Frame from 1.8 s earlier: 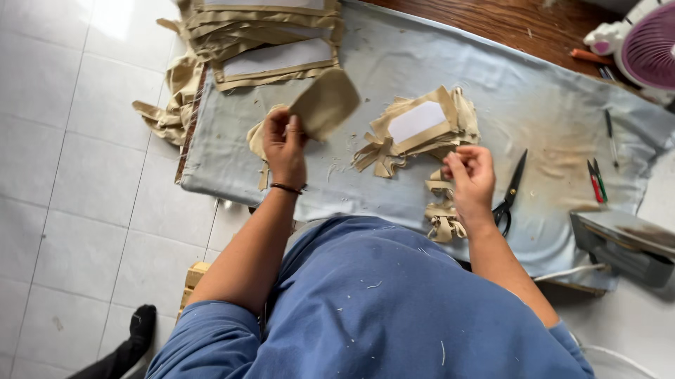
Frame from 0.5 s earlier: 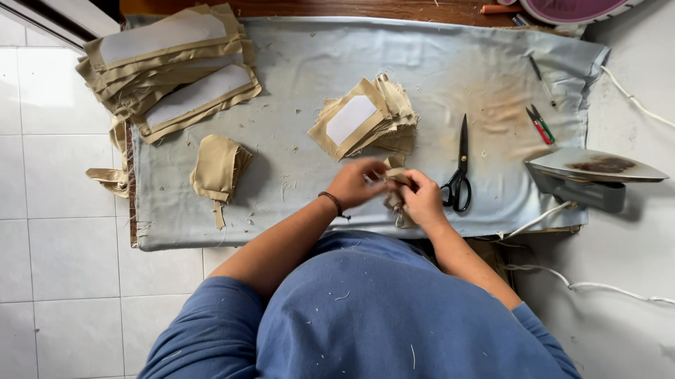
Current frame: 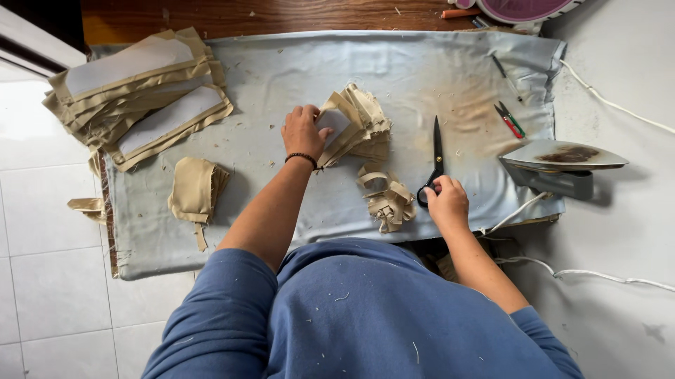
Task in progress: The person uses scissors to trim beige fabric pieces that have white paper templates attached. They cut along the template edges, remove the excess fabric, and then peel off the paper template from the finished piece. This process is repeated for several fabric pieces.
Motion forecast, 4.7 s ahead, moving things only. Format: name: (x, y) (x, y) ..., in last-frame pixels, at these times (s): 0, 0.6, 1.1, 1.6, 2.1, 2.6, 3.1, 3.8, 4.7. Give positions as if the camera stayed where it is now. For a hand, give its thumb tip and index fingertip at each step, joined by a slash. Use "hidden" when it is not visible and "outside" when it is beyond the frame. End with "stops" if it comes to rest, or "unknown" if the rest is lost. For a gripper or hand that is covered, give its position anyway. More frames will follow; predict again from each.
large black scissors: (438, 168) (443, 162) (395, 172) (367, 196) (370, 200) (371, 201) (373, 200) (366, 196) (372, 200)
beige fabric flap with white backing: (332, 126) (331, 130) (328, 156) (303, 168) (300, 173) (299, 176) (298, 172) (307, 179) (293, 188)
left hand: (329, 131)/(315, 116) (316, 123)/(313, 121) (334, 140)/(324, 123) (311, 140)/(307, 137) (313, 150)/(301, 142) (316, 154)/(305, 145) (312, 156)/(300, 143) (323, 165)/(311, 152) (316, 175)/(311, 139)
right hand: (426, 191)/(435, 184) (430, 192)/(440, 184) (389, 203)/(389, 209) (377, 237)/(383, 225) (373, 238)/(387, 224) (377, 239)/(394, 230) (379, 233)/(397, 230) (369, 231)/(390, 225) (389, 240)/(404, 231)

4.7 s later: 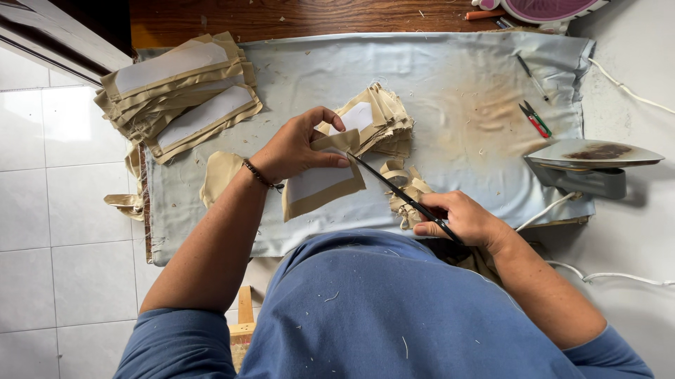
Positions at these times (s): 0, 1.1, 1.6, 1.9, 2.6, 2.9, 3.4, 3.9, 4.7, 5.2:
large black scissors: (397, 191) (385, 186) (408, 136) (430, 133) (378, 173) (380, 170) (380, 168) (387, 176) stops
beige fabric flap with white backing: (322, 177) (325, 191) (340, 194) (345, 154) (315, 123) (319, 125) (317, 124) (312, 119) (323, 127) (325, 131)
left hand: (344, 163)/(340, 130) (355, 184)/(363, 133) (370, 182)/(373, 154) (275, 132)/(327, 142) (324, 124)/(317, 108) (332, 126)/(327, 111) (331, 128)/(326, 113) (326, 119)/(322, 109) (339, 130)/(337, 119) (345, 137)/(341, 126)
right hand: (414, 231)/(428, 223) (402, 223)/(428, 217) (370, 188)/(388, 179) (381, 164)/(400, 165) (371, 209)/(383, 207) (374, 203)/(390, 204) (374, 203)/(392, 208) (381, 213)/(398, 209) (389, 210)/(412, 206) (387, 210)/(408, 208)

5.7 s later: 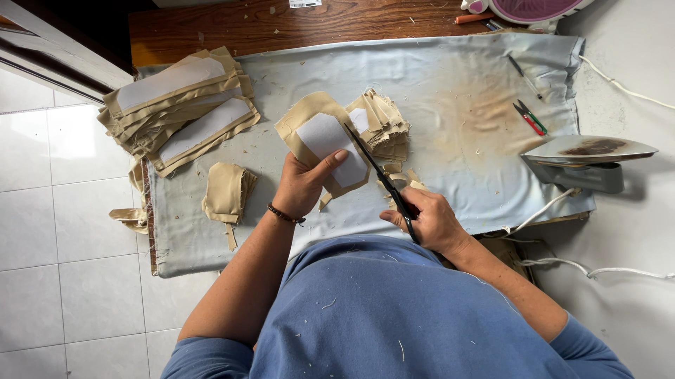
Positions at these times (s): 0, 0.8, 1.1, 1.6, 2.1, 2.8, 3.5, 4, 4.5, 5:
large black scissors: (384, 179) (382, 177) (380, 177) (386, 183) (386, 181) (391, 186) (391, 184) (385, 187) (421, 151) (462, 152)
beige fabric flap with white backing: (324, 143) (327, 143) (329, 145) (332, 157) (335, 162) (328, 186) (327, 181) (331, 189) (334, 185) (355, 168)
left hand: (345, 153)/(340, 139) (335, 133)/(331, 131) (339, 138)/(335, 136) (338, 137)/(335, 145) (344, 146)/(340, 151) (350, 166)/(345, 166) (345, 152)/(343, 160) (349, 161)/(345, 170) (335, 160)/(335, 168) (342, 151)/(349, 147)
right hand: (382, 212)/(403, 211) (374, 209)/(399, 213) (372, 211)/(395, 210) (383, 220)/(400, 215) (386, 214)/(406, 214) (404, 229)/(423, 214) (402, 221)/(427, 215) (391, 222)/(415, 215) (411, 177)/(429, 189) (412, 162)/(426, 149)

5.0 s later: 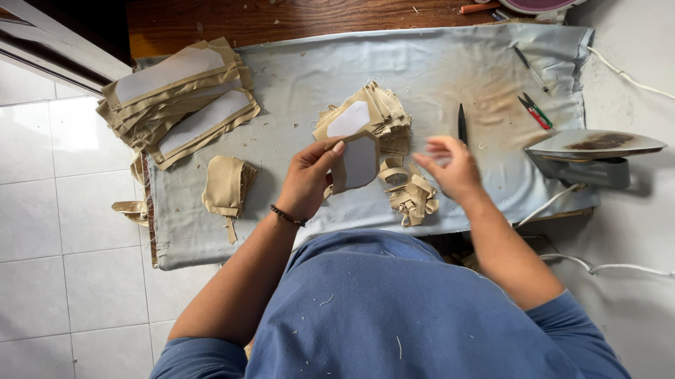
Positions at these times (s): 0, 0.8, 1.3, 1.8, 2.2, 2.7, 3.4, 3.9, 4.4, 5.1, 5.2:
beige fabric flap with white backing: (355, 162) (352, 173) (350, 178) (352, 186) (347, 168) (387, 167) (391, 165) (403, 142) (416, 140) (382, 153) (384, 153)
left hand: (342, 144)/(349, 141) (344, 163)/(337, 155) (345, 160)/(344, 141) (360, 164)/(357, 149) (343, 152)/(335, 143) (375, 169)/(370, 164) (379, 130)/(384, 147) (389, 123)/(399, 119) (432, 175)/(414, 160) (373, 131)/(370, 108) (376, 134)/(379, 115)
right hand: (414, 156)/(429, 143) (367, 167)/(371, 161) (370, 154)/(375, 139) (369, 160)/(371, 155) (363, 181)/(361, 153) (391, 146)/(375, 142) (400, 147)/(398, 145) (418, 125)/(422, 102) (425, 104)/(425, 89) (398, 141)/(387, 139) (399, 137)/(381, 141)

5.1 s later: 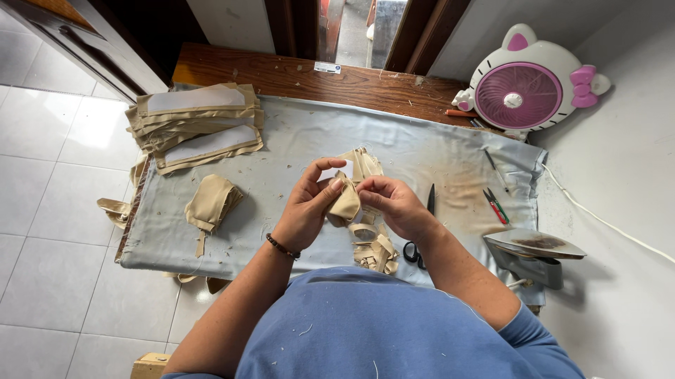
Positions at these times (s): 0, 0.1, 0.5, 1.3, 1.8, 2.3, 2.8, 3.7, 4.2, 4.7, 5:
beige fabric flap with white backing: (344, 200) (344, 200) (357, 202) (361, 186) (361, 177) (375, 175) (377, 169) (359, 174) (369, 193) (328, 183) (356, 194)
left hand: (339, 180)/(342, 162) (340, 182)/(347, 169) (354, 196)/(354, 159) (353, 190)/(345, 161) (349, 169)/(338, 172) (369, 190)/(375, 189) (377, 189)/(364, 171) (338, 165)/(340, 163) (354, 169)/(363, 168) (313, 154)/(315, 153) (357, 174)/(352, 170)
right hand: (359, 194)/(352, 190) (359, 190)/(346, 191) (359, 183)/(367, 185) (365, 165)/(378, 171) (365, 181)/(376, 168) (383, 171)/(380, 162) (386, 159)/(383, 148) (388, 166)/(382, 165) (377, 163)/(381, 164) (401, 159)/(405, 158) (366, 163)/(362, 162)

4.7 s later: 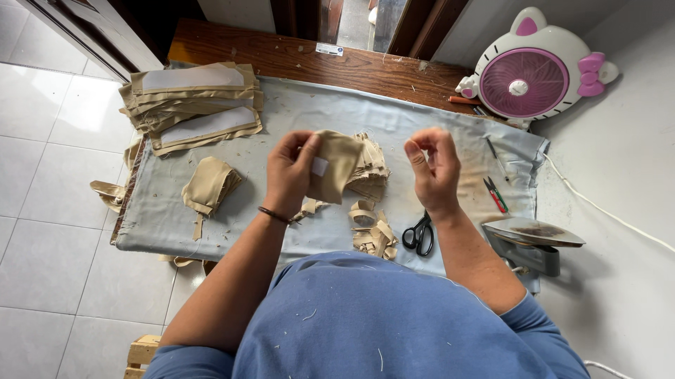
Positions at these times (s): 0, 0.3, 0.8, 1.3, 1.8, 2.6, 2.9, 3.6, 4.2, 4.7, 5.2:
beige fabric flap with white backing: (331, 166) (360, 178) (370, 158) (370, 168) (368, 167) (358, 173) (356, 173) (352, 173) (231, 163) (213, 182) (206, 175)
left hand: (316, 137)/(318, 136) (361, 158)/(356, 154) (342, 152)/(342, 151) (351, 158)/(341, 145) (339, 154)/(342, 152) (347, 161)/(353, 153) (336, 157)/(337, 151) (326, 151)/(328, 151) (210, 173)/(204, 169) (203, 194)/(192, 198) (331, 157)/(326, 143)
right hand: (407, 142)/(411, 141) (371, 146)/(367, 145) (404, 139)/(396, 141) (397, 147)/(393, 148) (400, 148)/(396, 148) (375, 154)/(390, 138) (374, 160)/(381, 152) (380, 155)/(380, 162) (391, 182)/(392, 183) (419, 209)/(421, 209) (419, 244)/(428, 241)

